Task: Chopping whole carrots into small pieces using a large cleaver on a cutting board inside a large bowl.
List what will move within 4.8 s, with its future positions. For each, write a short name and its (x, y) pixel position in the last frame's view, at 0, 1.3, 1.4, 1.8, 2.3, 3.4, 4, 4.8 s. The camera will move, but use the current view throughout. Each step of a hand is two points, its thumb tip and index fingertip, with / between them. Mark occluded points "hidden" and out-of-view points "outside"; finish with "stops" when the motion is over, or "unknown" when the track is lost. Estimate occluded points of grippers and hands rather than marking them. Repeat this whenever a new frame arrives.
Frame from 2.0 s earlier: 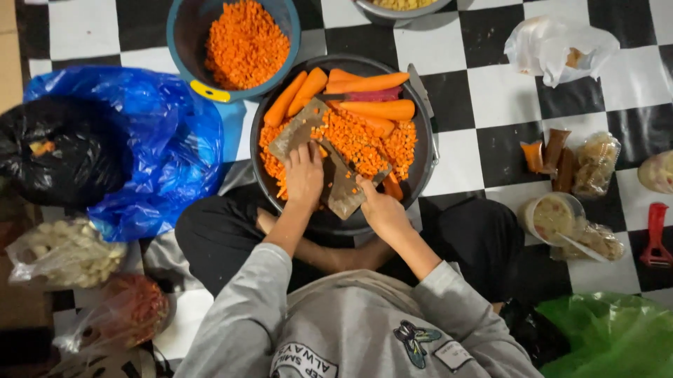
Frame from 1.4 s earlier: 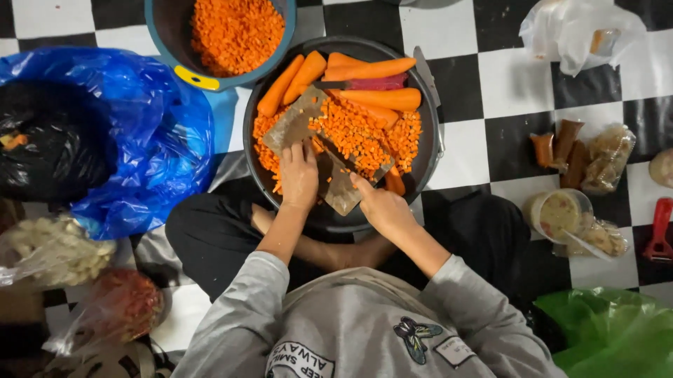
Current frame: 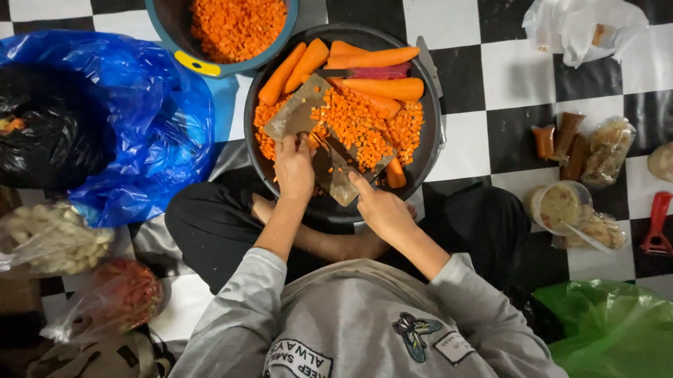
left hand: (312, 150)/(307, 136) (308, 151)/(300, 140) (303, 149)/(299, 139) (301, 150)/(299, 144) (296, 154)/(298, 147) (300, 152)/(297, 153) (301, 155)/(299, 138) (303, 152)/(300, 148)

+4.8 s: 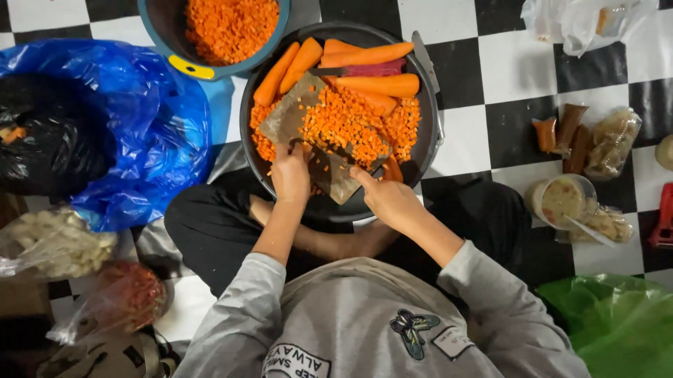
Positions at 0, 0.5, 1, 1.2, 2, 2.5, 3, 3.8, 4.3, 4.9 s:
large cleaver: (328, 155) (325, 158) (324, 159) (323, 162) (325, 168) (324, 174) (321, 167) (335, 157) (326, 163) (322, 162)
bunch of chopped carrot pieces: (319, 130) (321, 135) (320, 132) (320, 134) (321, 133) (322, 134) (321, 131) (330, 129) stops
left hand: (303, 150)/(299, 146) (304, 159)/(301, 150) (302, 160)/(299, 152) (301, 159)/(297, 153) (302, 159)/(299, 159) (297, 165)/(299, 163) (301, 162)/(299, 156) (304, 150)/(304, 153) stops
right hand: (372, 191)/(356, 171) (368, 195)/(353, 175) (365, 194)/(350, 173) (368, 196)/(352, 179) (367, 199)/(352, 180) (368, 205)/(350, 183) (363, 201)/(348, 179) (371, 193)/(362, 175) (360, 202)/(349, 179) (354, 200)/(345, 177)

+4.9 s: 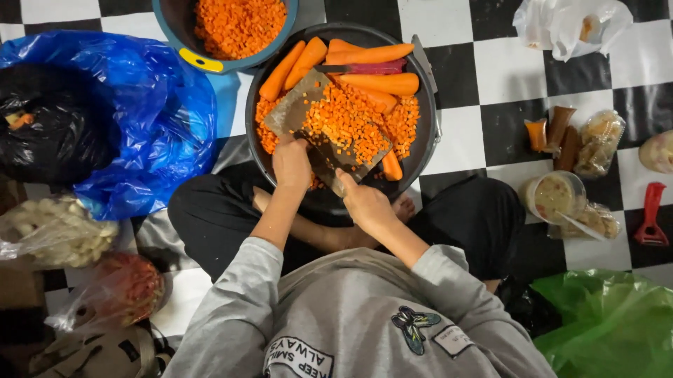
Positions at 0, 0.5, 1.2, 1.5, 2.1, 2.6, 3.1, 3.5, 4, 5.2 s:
large cleaver: (321, 161) (323, 162) (326, 162) (326, 162) (331, 166) (331, 165) (327, 172) (342, 160) (338, 155) (333, 164)
left hand: (301, 149)/(304, 154) (305, 149)/(306, 150) (304, 151)/(306, 148) (302, 150)/(304, 149) (305, 151)/(306, 150) (301, 149)/(304, 151) (310, 131)/(307, 133) (313, 131)/(310, 127) (304, 137)/(309, 131) (313, 150)/(318, 139)
right hand: (352, 199)/(343, 176) (355, 199)/(346, 178) (356, 203)/(348, 181) (356, 203)/(347, 180) (362, 208)/(353, 184) (360, 205)/(351, 187) (360, 212)/(352, 193) (372, 206)/(365, 185) (365, 198)/(360, 178) (360, 201)/(353, 173)

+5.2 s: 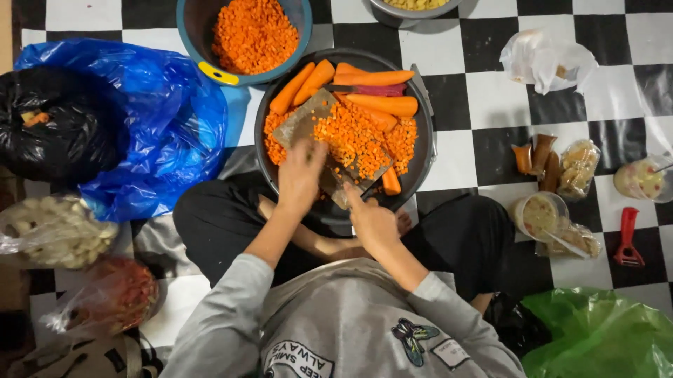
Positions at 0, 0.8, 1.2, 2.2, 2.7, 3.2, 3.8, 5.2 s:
large cleaver: (333, 174) (372, 189) (399, 157) (398, 55) outside outside (377, 181) (341, 163)
wooden cutting board: (332, 147) (332, 147) (341, 154) (320, 116) (263, 19) (293, 7) (328, 171) (311, 167)
bunch of chopped carrot pieces: (345, 138) (345, 143) (352, 144) (328, 95) (242, 32) stops
long carrot slab: (390, 180) (390, 180) (390, 180) (390, 180) (390, 180) (390, 180) (390, 180) (292, 128)
left hand: (316, 159)/(321, 148) (350, 183)/(357, 169) (292, 125)/(292, 115) (252, 89)/(253, 94) (213, 13)/(212, 12) (229, 46)/(219, 41) (283, 148)/(276, 131) (302, 143)/(285, 137)
right hand: (357, 211)/(352, 183) (397, 231)/(401, 201) (380, 201)/(387, 191) (365, 135)/(382, 123) outside (338, 7)/outside (355, 219)/(363, 213) (345, 201)/(354, 183)

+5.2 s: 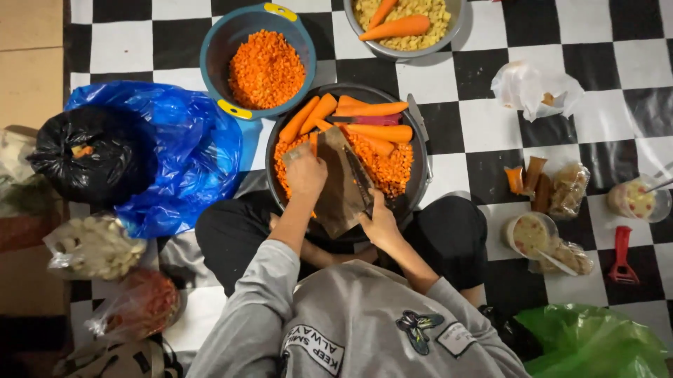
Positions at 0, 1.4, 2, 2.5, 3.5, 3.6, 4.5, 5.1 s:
large cleaver: (359, 176) (336, 156) (358, 193) (336, 157) (349, 191) (349, 186) (356, 193) (334, 163)
wooden cutting board: (331, 181) (338, 164) stops
long carrot slab: (313, 145) (332, 161) (336, 169) (332, 158) (335, 165) stops
left hand: (322, 159)/(306, 154) (331, 163)/(325, 143) (329, 164)/(321, 143) (325, 162)/(318, 141) (328, 159)/(318, 143) (325, 159)/(317, 144) (327, 158)/(317, 141) (321, 159)/(312, 145)
right hand: (363, 211)/(372, 195) (353, 194)/(348, 169) (386, 242)/(373, 214) (355, 201)/(346, 175) (379, 242)/(365, 213) (375, 238)/(364, 209) (391, 244)/(374, 216) (355, 207)/(345, 182)

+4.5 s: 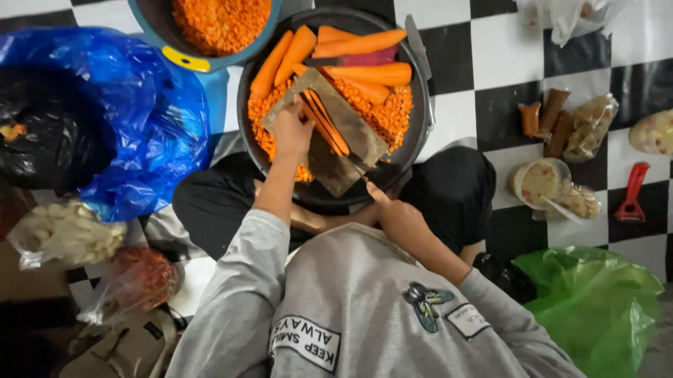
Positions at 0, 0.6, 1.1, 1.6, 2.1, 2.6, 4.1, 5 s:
large cleaver: (348, 160) (321, 126) (315, 121) (349, 170) (343, 154) (343, 157) (367, 165) (369, 162)
long carrot slab: (300, 69) (300, 69) (300, 69) (300, 69) (300, 69) (300, 69) (313, 76) (311, 72)
left hand: (312, 121)/(298, 100) (305, 123)/(293, 105) (307, 119)/(292, 102) (305, 117)/(291, 94) (324, 121)/(302, 108) (323, 118)/(303, 108) (298, 63)/(293, 76) (301, 66)/(303, 73)
right hand: (389, 213)/(369, 185) (348, 175)/(335, 148) (339, 165)/(328, 139) (388, 222)/(370, 190) (378, 204)/(363, 176) (380, 208)/(364, 178) (380, 209)/(385, 183) (382, 212)/(385, 184)

